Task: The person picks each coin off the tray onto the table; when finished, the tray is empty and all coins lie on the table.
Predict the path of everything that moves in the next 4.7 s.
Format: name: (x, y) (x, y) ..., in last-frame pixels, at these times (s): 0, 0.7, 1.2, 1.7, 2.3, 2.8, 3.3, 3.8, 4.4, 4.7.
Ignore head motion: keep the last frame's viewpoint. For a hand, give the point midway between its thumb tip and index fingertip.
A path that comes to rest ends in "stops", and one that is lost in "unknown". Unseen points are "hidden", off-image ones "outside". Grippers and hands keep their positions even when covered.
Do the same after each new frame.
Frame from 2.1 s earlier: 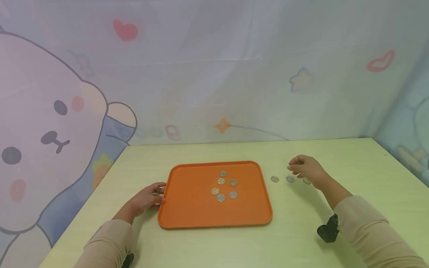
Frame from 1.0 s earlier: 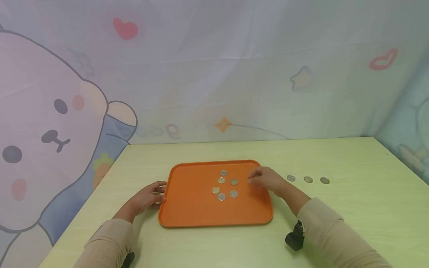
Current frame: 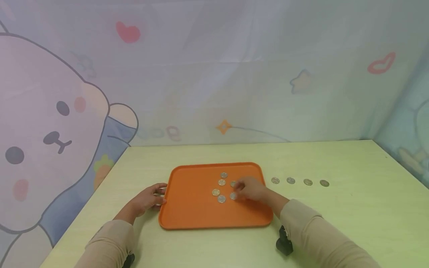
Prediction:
silver coin: (234, 196) (234, 196) (234, 197) (236, 195) (246, 191) (261, 187) (273, 186) (280, 189) (280, 194) (278, 193)
right hand: (231, 189) (231, 192) (233, 191) (235, 188) (244, 185) (257, 182) (269, 180) (275, 183) (275, 188) (274, 187)

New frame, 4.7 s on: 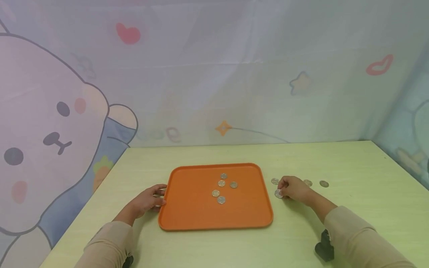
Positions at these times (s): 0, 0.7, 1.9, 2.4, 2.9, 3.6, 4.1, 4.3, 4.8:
right hand: (274, 188) (273, 189) (263, 179) (252, 177) (243, 177) (234, 176) (232, 178) stops

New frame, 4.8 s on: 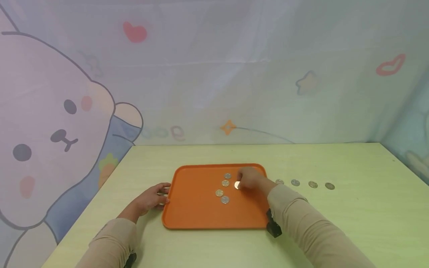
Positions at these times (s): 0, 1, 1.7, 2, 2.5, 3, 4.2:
dull silver coin: (238, 185) (240, 183) (261, 182) (271, 181) (284, 182) (295, 187) (298, 196)
right hand: (236, 181) (239, 178) (259, 177) (268, 176) (280, 177) (289, 182) (293, 191)

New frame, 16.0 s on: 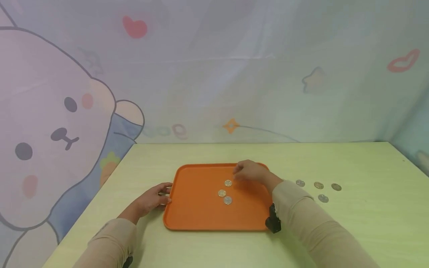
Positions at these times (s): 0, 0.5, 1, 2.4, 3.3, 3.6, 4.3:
pale gold coin: (228, 183) (228, 183) (228, 183) (240, 178) (281, 184) (296, 187) (331, 194)

